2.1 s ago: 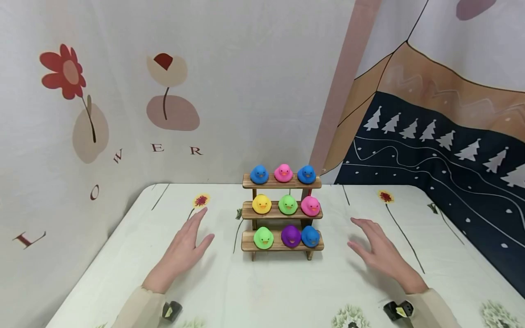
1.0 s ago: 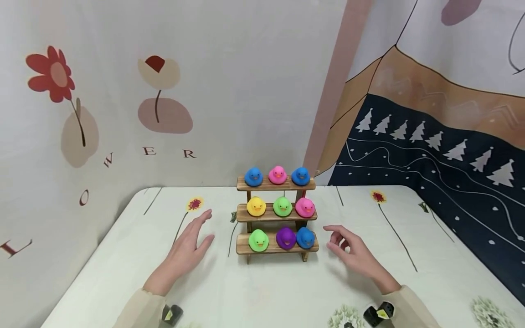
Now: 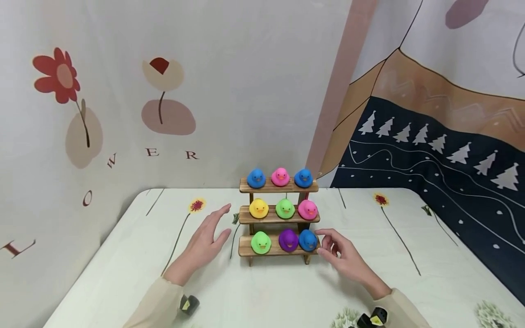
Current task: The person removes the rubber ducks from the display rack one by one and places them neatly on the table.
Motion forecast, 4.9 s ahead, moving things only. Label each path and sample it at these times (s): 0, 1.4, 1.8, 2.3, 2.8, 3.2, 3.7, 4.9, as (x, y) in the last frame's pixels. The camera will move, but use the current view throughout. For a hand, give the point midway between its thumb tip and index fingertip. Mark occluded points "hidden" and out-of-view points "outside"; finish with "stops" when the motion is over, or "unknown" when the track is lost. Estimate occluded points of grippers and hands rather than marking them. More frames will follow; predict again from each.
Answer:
blue rubber duck: (308, 241) (308, 240) (307, 240) (307, 240) (308, 240) (309, 240) (310, 240) (318, 234)
left hand: (223, 218) (236, 202) stops

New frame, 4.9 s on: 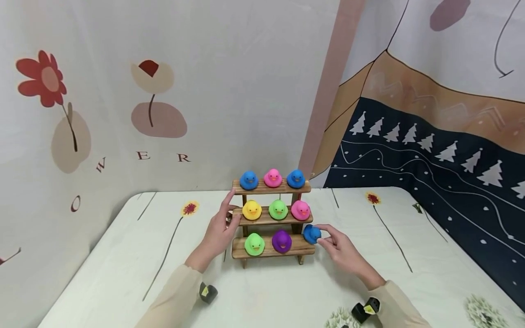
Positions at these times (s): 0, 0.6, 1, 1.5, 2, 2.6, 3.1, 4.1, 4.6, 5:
blue rubber duck: (312, 234) (315, 230) (318, 229) (323, 225) (328, 223) stops
right hand: (308, 234) (311, 230) (315, 228) (319, 226) (324, 224) (325, 219) stops

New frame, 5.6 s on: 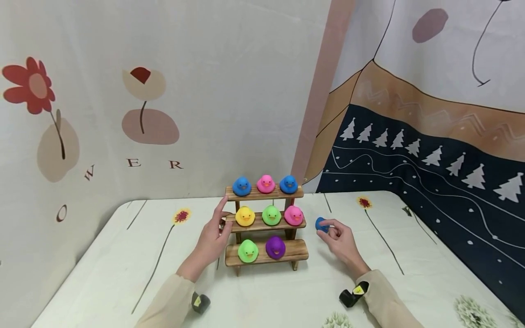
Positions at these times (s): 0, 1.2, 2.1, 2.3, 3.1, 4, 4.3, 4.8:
right hand: (311, 229) (297, 241) (287, 244) (285, 245) (275, 247) (270, 247) stops

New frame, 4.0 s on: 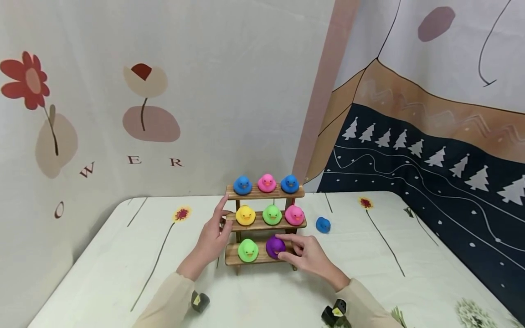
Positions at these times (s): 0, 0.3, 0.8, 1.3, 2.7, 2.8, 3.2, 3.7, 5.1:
purple rubber duck: (276, 247) (275, 247) (276, 248) (278, 248) (288, 245) (288, 245) (293, 246) (300, 245) (317, 228)
right hand: (270, 247) (270, 248) (270, 248) (273, 248) (283, 245) (283, 245) (288, 246) (296, 245) (313, 230)

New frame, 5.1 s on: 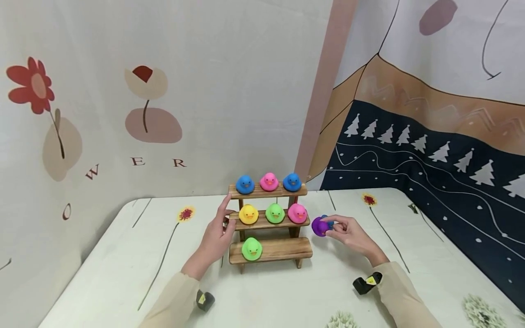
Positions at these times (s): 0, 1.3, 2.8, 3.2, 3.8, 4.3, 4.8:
purple rubber duck: (321, 226) (340, 218) stops
right hand: (316, 228) (338, 219) (339, 222) (340, 221) (340, 220) (338, 219) (325, 223)

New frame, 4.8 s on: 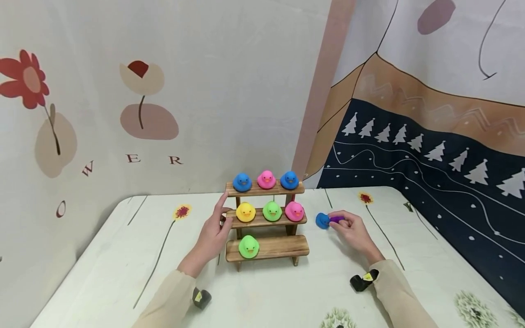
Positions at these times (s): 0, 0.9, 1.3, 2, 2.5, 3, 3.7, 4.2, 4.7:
right hand: (322, 221) (306, 235) (301, 237) (291, 242) (282, 243) (276, 244) (269, 244) (260, 245) (252, 245)

